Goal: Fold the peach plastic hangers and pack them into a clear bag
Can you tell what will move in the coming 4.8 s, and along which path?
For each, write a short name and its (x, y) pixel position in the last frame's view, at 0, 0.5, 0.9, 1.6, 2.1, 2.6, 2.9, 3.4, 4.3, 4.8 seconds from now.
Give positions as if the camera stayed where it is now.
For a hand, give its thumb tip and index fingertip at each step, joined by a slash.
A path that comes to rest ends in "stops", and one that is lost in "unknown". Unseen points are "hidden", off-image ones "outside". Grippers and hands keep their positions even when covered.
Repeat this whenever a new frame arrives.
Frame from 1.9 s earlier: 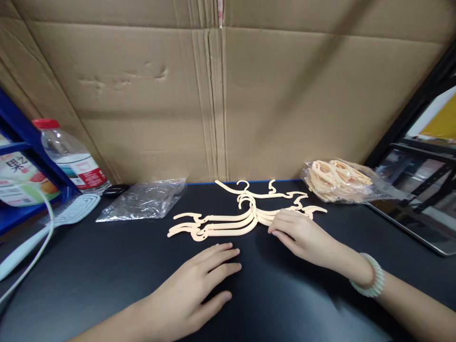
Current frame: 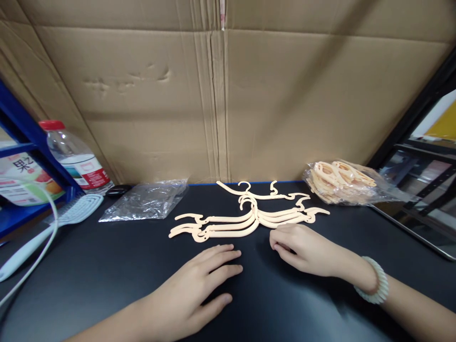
peach folding plastic hanger: (252, 195) (252, 195) (252, 195) (252, 195) (252, 195) (252, 195) (252, 195) (248, 195) (266, 199) (278, 224)
small peach hanger end piece: (274, 188) (274, 188) (274, 188) (275, 188) (275, 188) (242, 210) (224, 250) (211, 246) (180, 232) (183, 223)
left hand: (226, 297)/(247, 272) (226, 297)/(247, 272) (225, 298)/(247, 275) (227, 301)/(247, 280) (226, 301)/(246, 279) (229, 263)/(237, 238) (229, 260)/(233, 254) (220, 244)/(221, 253) (212, 244)/(208, 244) (205, 235)/(202, 241)
right hand: (280, 247)/(278, 254) (279, 246)/(276, 253) (282, 206)/(276, 205) (267, 187)/(273, 184) (269, 184)/(273, 183) (244, 213)/(244, 216) (217, 240)/(219, 242) (257, 191)/(256, 191) (280, 210)/(276, 209) (289, 228)/(283, 228)

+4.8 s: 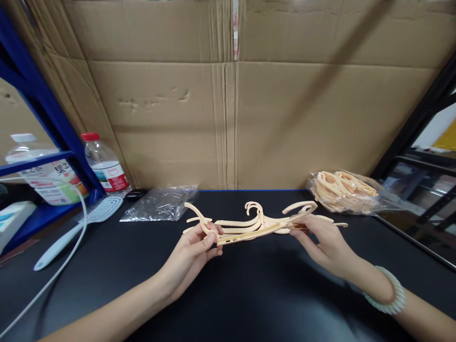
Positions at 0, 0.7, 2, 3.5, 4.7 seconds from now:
peach folding plastic hanger: (284, 222) (275, 231) (270, 225) (264, 222) (264, 221)
small peach hanger end piece: (202, 220) (206, 221) (195, 226) (199, 248) (205, 232)
left hand: (220, 232)/(217, 237) (220, 235)/(216, 240) (218, 241)/(207, 240) (236, 305)/(262, 300) (243, 292)/(256, 257)
right hand: (294, 229)/(288, 229) (294, 231)/(287, 231) (285, 240)/(281, 234) (281, 233)/(273, 231) (268, 239)/(268, 214)

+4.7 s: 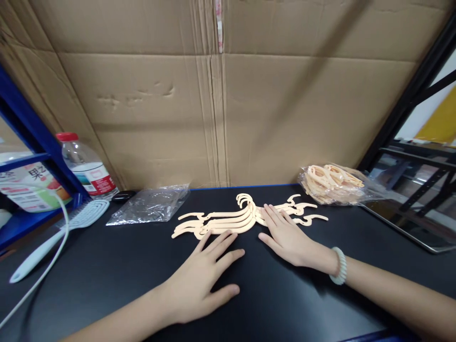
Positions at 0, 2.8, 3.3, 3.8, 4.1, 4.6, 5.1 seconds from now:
peach folding plastic hanger: (255, 218) (250, 206) stops
small peach hanger end piece: (194, 232) (197, 220) stops
peach folding plastic hanger: (254, 214) (249, 202) stops
stacked peach plastic hangers: (252, 208) (248, 197) stops
right hand: (259, 234)/(259, 210) (260, 214)/(257, 204) (265, 213)/(262, 212) (265, 212)/(263, 214) (266, 213)/(263, 214) (270, 212)/(268, 214) (269, 213)/(269, 217)

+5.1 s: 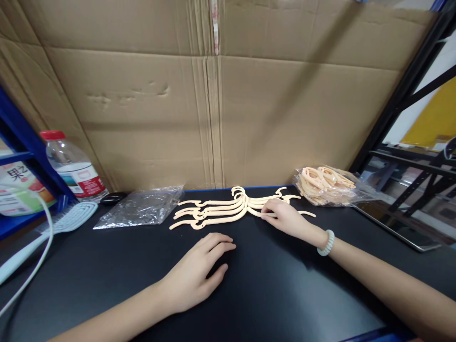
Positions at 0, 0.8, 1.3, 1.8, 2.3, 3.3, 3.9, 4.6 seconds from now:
peach folding plastic hanger: (247, 208) (249, 206) (252, 203) (260, 197) (252, 206) (249, 208) stops
small peach hanger end piece: (190, 223) (193, 223) (199, 220) (197, 214) (196, 212) (212, 226) stops
left hand: (222, 264)/(239, 250) (221, 265)/(239, 252) (217, 254)/(230, 241) (213, 232)/(212, 225) (211, 232)/(203, 212) (216, 234)/(216, 227) (215, 232)/(213, 227) (214, 230)/(211, 226)
right hand: (264, 214)/(264, 218) (266, 217)/(265, 219) (269, 214)/(270, 216) (275, 210)/(277, 212) (271, 222)/(271, 220) (275, 222)/(270, 223) (281, 210)/(283, 204) (280, 213)/(280, 205)

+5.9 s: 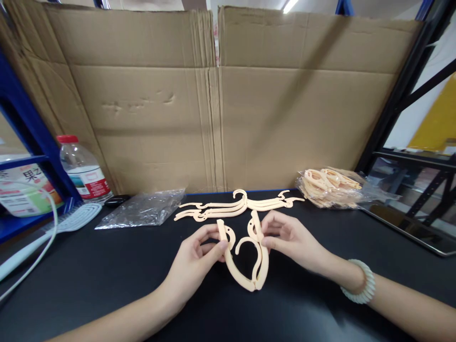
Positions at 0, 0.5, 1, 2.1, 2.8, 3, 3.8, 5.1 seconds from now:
left hand: (232, 240)/(231, 233) (228, 238)/(220, 229) (237, 248)/(232, 248) (233, 260)/(242, 234) (223, 252)/(233, 236) (224, 250)/(232, 235) (230, 248)/(234, 235) (233, 248)/(233, 234)
right hand: (260, 242)/(264, 233) (257, 264)/(237, 242) (258, 275)/(239, 250) (258, 269)/(240, 237) (348, 188)/(341, 177) (397, 192)/(402, 195) unknown

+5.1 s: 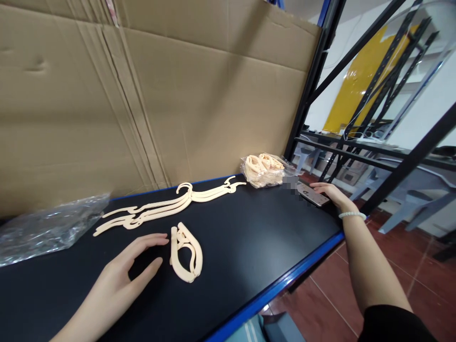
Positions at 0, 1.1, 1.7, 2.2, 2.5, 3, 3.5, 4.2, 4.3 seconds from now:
peach folding plastic hanger: (186, 253) (186, 253) (186, 253) (186, 253) (178, 255) (164, 248) stops
peach folding plastic hanger: (191, 200) (191, 200) (191, 200) (191, 200) (191, 200) (191, 200) (192, 204) (205, 180) (198, 189)
left hand: (164, 256)/(167, 239) (162, 258)/(166, 243) (161, 259)/(167, 245) (158, 266)/(171, 254) (159, 274)/(172, 267) (144, 263)/(159, 252) (142, 258)/(156, 249) (124, 242)/(124, 227) (123, 242)/(119, 224)
right hand: (315, 190)/(308, 186) (314, 193)/(307, 187) (316, 186)/(313, 186) (238, 228)/(233, 217) (185, 281)/(177, 259) (216, 202)/(209, 198) (219, 201)/(218, 202) (224, 195)/(222, 190) (221, 200)/(218, 197)

